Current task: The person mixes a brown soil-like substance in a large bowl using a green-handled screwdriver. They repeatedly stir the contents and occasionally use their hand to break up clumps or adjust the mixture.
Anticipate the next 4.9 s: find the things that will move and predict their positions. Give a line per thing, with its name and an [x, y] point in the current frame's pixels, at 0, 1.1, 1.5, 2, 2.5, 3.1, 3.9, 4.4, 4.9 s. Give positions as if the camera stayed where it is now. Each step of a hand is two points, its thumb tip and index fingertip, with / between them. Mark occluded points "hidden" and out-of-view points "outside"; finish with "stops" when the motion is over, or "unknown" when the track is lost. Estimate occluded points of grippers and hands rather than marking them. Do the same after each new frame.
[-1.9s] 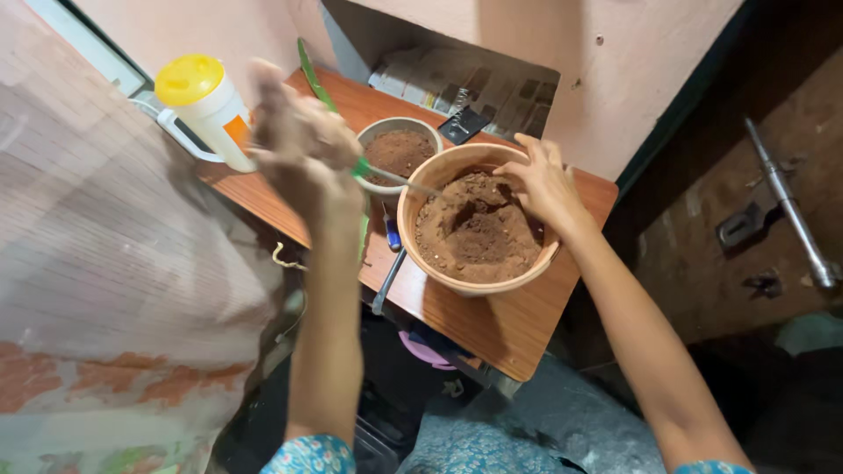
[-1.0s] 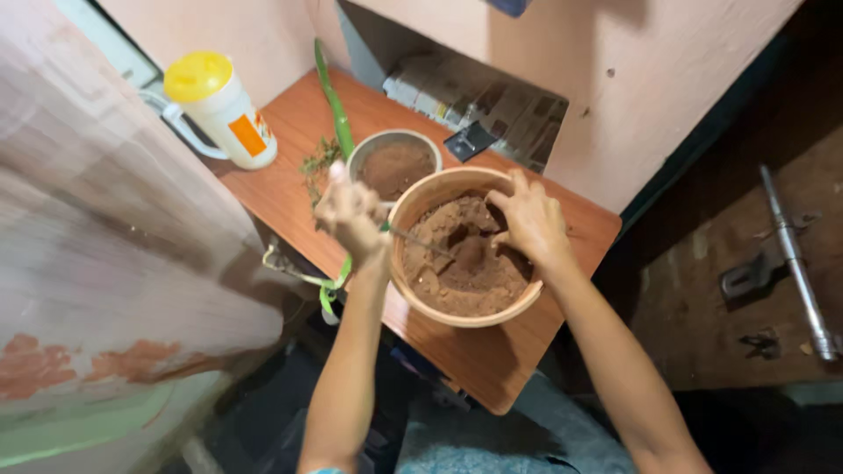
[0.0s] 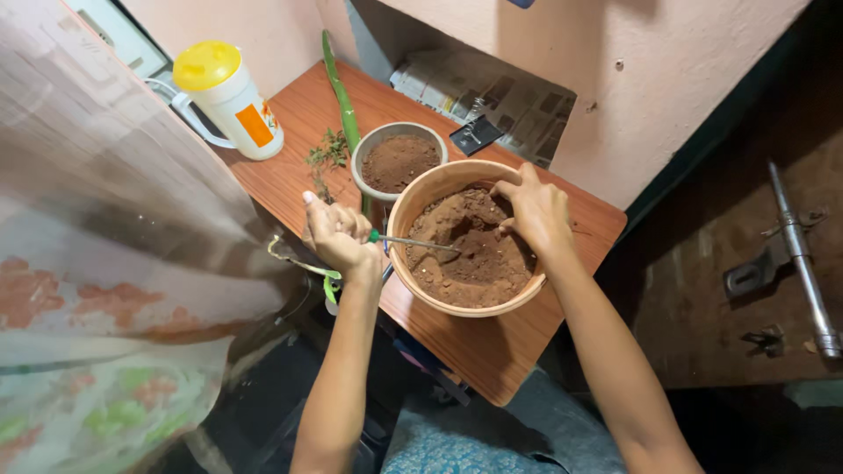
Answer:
green-handled screwdriver: [387, 238] [383, 234] [432, 237] [406, 220] [412, 226] [391, 197] [376, 197] [401, 228] [383, 208]
left hand: [299, 197]/[329, 231] [295, 190]/[321, 227] [423, 162]/[425, 211] [329, 173]/[350, 205] [378, 156]/[392, 197] [333, 128]/[351, 163] [272, 129]/[304, 179] [360, 165]/[358, 195] [312, 134]/[326, 165]
right hand: [502, 233]/[496, 191] [518, 236]/[516, 206] [509, 249]/[496, 197] [512, 241]/[497, 194] [513, 235]/[498, 195] [522, 218]/[498, 197] [535, 229]/[517, 197] [509, 253]/[502, 207] [512, 248]/[500, 202]

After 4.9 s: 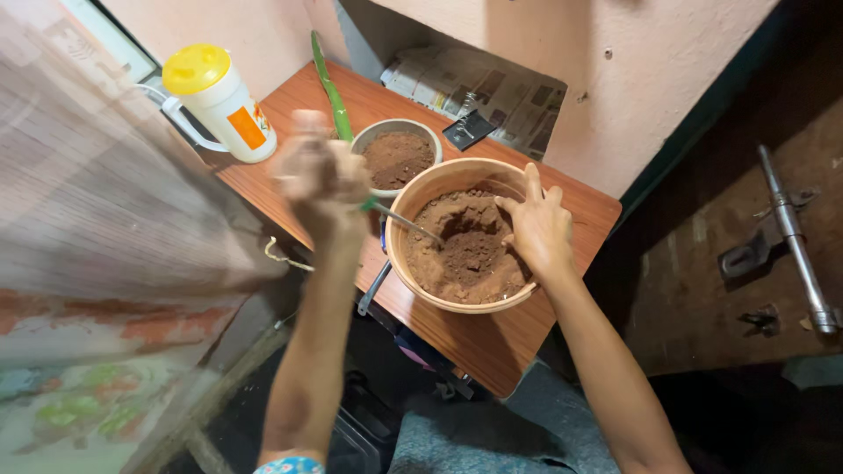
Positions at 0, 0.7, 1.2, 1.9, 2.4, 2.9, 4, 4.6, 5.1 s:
green-handled screwdriver: [382, 209] [366, 194] [379, 232] [370, 221] [389, 223] [398, 225] [443, 245] [392, 207] [386, 227]
left hand: [309, 138]/[324, 168] [256, 131]/[286, 175] [291, 178]/[320, 211] [265, 170]/[298, 204] [306, 162]/[328, 200] [340, 154]/[357, 187] [420, 126]/[428, 180] [316, 136]/[337, 175] [286, 183]/[317, 218]
right hand: [510, 246]/[497, 200] [511, 245]/[505, 200] [510, 242]/[501, 201] [511, 242]/[502, 201] [509, 245]/[502, 202] [507, 239]/[500, 198] [498, 266]/[499, 218] [507, 264]/[509, 228] [514, 261]/[509, 230]

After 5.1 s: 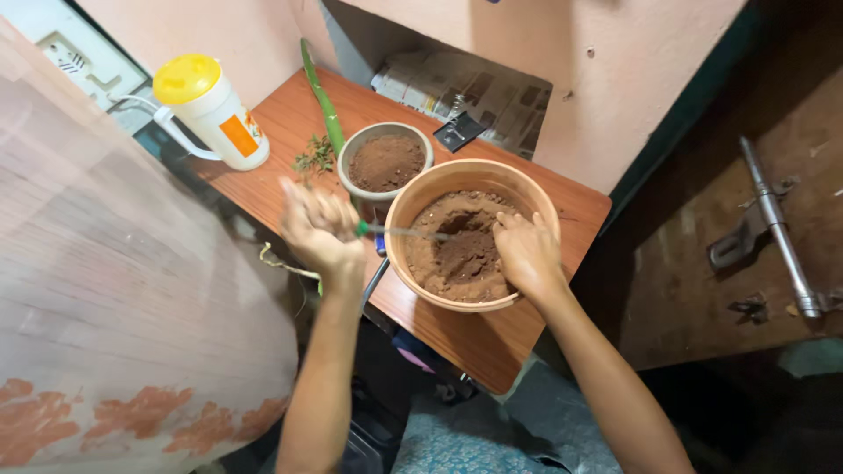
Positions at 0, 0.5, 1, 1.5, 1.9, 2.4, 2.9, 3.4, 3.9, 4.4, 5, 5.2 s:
green-handled screwdriver: [377, 229] [393, 231] [403, 235] [368, 227] [368, 239] [357, 214] [366, 238] [381, 211] [342, 202] [350, 209] [354, 208] [380, 209]
left hand: [276, 189]/[308, 222] [319, 187]/[334, 218] [352, 167]/[363, 209] [274, 177]/[306, 217] [275, 195]/[304, 228] [258, 155]/[289, 205] [289, 196]/[314, 228] [319, 149]/[336, 175] [236, 161]/[268, 194] [238, 164]/[274, 197] [241, 163]/[278, 196] [322, 138]/[343, 157]
right hand: [506, 258]/[500, 228] [502, 258]/[498, 229] [500, 263]/[499, 232] [477, 241]/[474, 236] [515, 306]/[517, 277] [464, 263]/[464, 262] [507, 228]/[497, 209] [488, 248]/[480, 214] [490, 247]/[486, 224] stops

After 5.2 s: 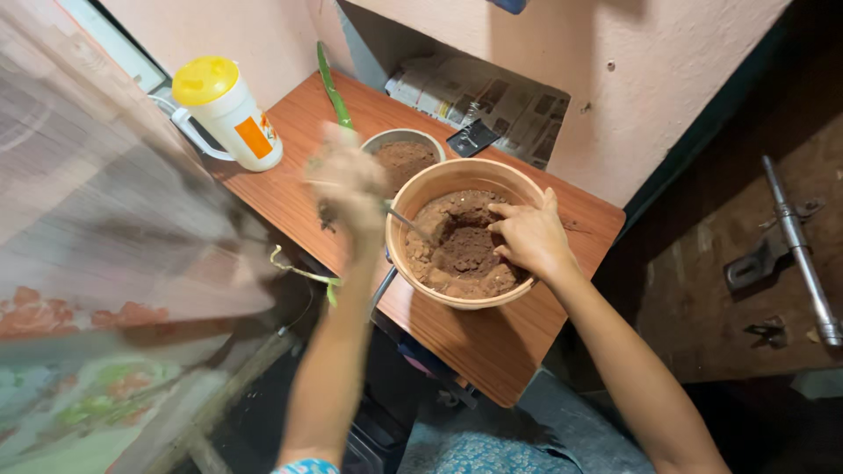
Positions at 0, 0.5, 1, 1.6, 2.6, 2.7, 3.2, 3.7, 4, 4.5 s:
green-handled screwdriver: [394, 213] [373, 209] [405, 214] [378, 234] [385, 228] [373, 231] [367, 224] [372, 218] [370, 223] [351, 208]
left hand: [340, 141]/[359, 160] [261, 161]/[294, 196] [362, 141]/[376, 179] [291, 176]/[320, 214] [316, 161]/[336, 191] [296, 173]/[320, 205] [270, 168]/[302, 203] [275, 165]/[305, 199] [273, 171]/[302, 204] [245, 153]/[279, 193]
right hand: [500, 254]/[494, 232] [500, 254]/[494, 232] [499, 254]/[494, 233] [499, 251]/[494, 230] [498, 253]/[492, 230] [499, 253]/[493, 231] [499, 253]/[493, 230] [492, 252]/[488, 243] [513, 306]/[506, 277] [476, 259]/[481, 252]

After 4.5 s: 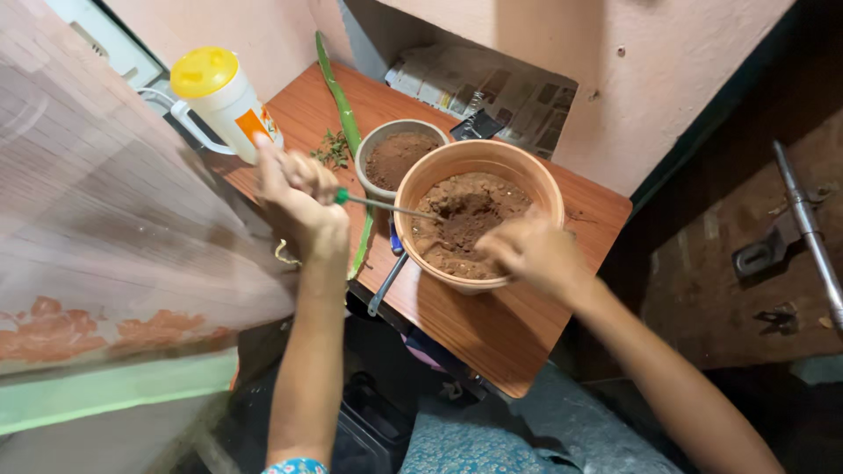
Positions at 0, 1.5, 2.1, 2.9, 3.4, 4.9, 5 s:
green-handled screwdriver: [358, 200] [356, 178] [378, 212] [395, 209] [406, 208] [397, 216] [395, 217]
left hand: [251, 144]/[285, 185] [247, 128]/[278, 169] [281, 171]/[313, 202] [302, 166]/[333, 200] [337, 157]/[355, 196] [329, 161]/[348, 198] [321, 161]/[343, 199]
right hand: [485, 250]/[490, 244] [514, 224]/[507, 219] [512, 225]/[505, 219] stops

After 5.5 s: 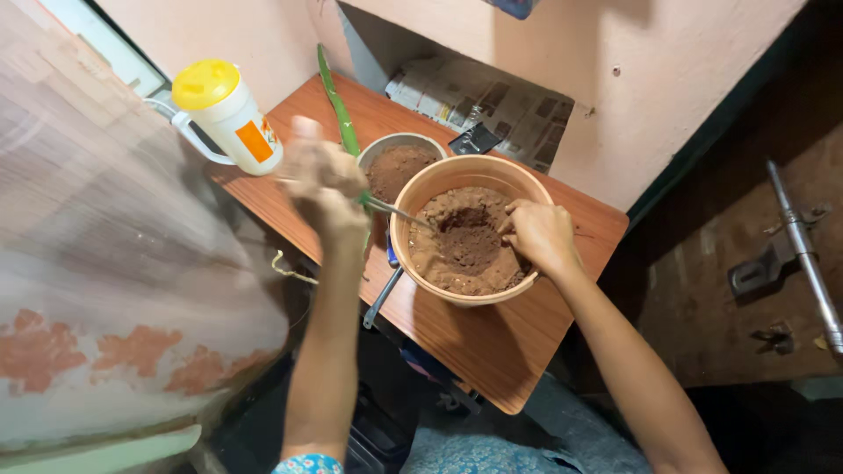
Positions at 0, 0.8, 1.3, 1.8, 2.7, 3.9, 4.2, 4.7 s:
green-handled screwdriver: [378, 204] [400, 202] [398, 222] [395, 226] [397, 209] [387, 182] [422, 215] [411, 215]
left hand: [303, 136]/[323, 182] [330, 122]/[342, 176] [359, 156]/[364, 191] [343, 163]/[355, 202] [349, 146]/[357, 184] [330, 103]/[340, 157] [395, 157]/[397, 196] [389, 154]/[394, 191]

